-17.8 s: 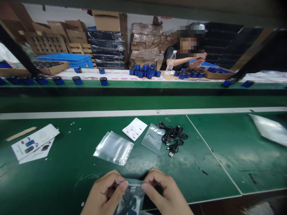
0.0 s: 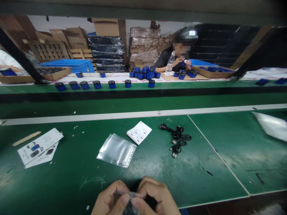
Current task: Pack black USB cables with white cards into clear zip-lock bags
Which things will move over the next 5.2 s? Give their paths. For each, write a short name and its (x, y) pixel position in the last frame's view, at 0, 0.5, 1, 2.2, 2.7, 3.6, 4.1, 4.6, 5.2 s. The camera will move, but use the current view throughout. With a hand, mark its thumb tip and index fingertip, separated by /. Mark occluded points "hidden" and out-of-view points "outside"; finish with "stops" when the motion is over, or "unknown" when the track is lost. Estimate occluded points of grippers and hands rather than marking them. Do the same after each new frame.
clear zip-lock bag: (118, 150) (118, 150) (117, 166) (121, 185) (121, 182) (112, 181) stops
right hand: (134, 200)/(137, 211) (127, 171)/(123, 166) (132, 180)/(123, 182) (128, 196)/(123, 202) (134, 197)/(127, 200) (137, 192)/(128, 170) (132, 187)/(127, 170) (137, 180)/(132, 187) (138, 146)/(136, 130)

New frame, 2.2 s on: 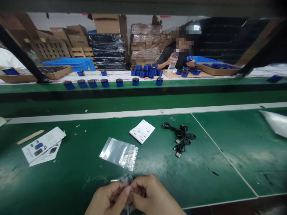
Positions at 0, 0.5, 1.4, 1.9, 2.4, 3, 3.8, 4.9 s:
clear zip-lock bag: (124, 184) (124, 182) (115, 180) (114, 180) (115, 179) (117, 180) (117, 180) (110, 172)
white printed card: (143, 131) (143, 131) (143, 131) (143, 131) (143, 131) (143, 131) (140, 131) (127, 194)
right hand: (131, 196)/(127, 202) (137, 196)/(130, 199) (140, 192)/(131, 169) (136, 186)/(130, 170) (140, 179)/(135, 186) (140, 145)/(138, 129) (136, 137)/(141, 122) (138, 197)/(131, 199)

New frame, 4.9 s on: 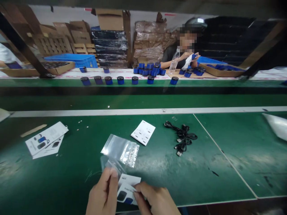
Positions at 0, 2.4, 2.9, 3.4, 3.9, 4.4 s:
clear zip-lock bag: (112, 168) (128, 173) (127, 171) (126, 169) (125, 167) (126, 167)
white printed card: (128, 189) (130, 176) (130, 171) (130, 168) (130, 165) (128, 164)
coiled black USB cable: (183, 130) (183, 130) (183, 130) (185, 129) (145, 179) (145, 178)
right hand: (139, 192)/(132, 195) (142, 192)/(130, 187) (154, 175)/(150, 176) (188, 131)/(183, 131) (153, 186)/(148, 186) (149, 184)/(150, 194)

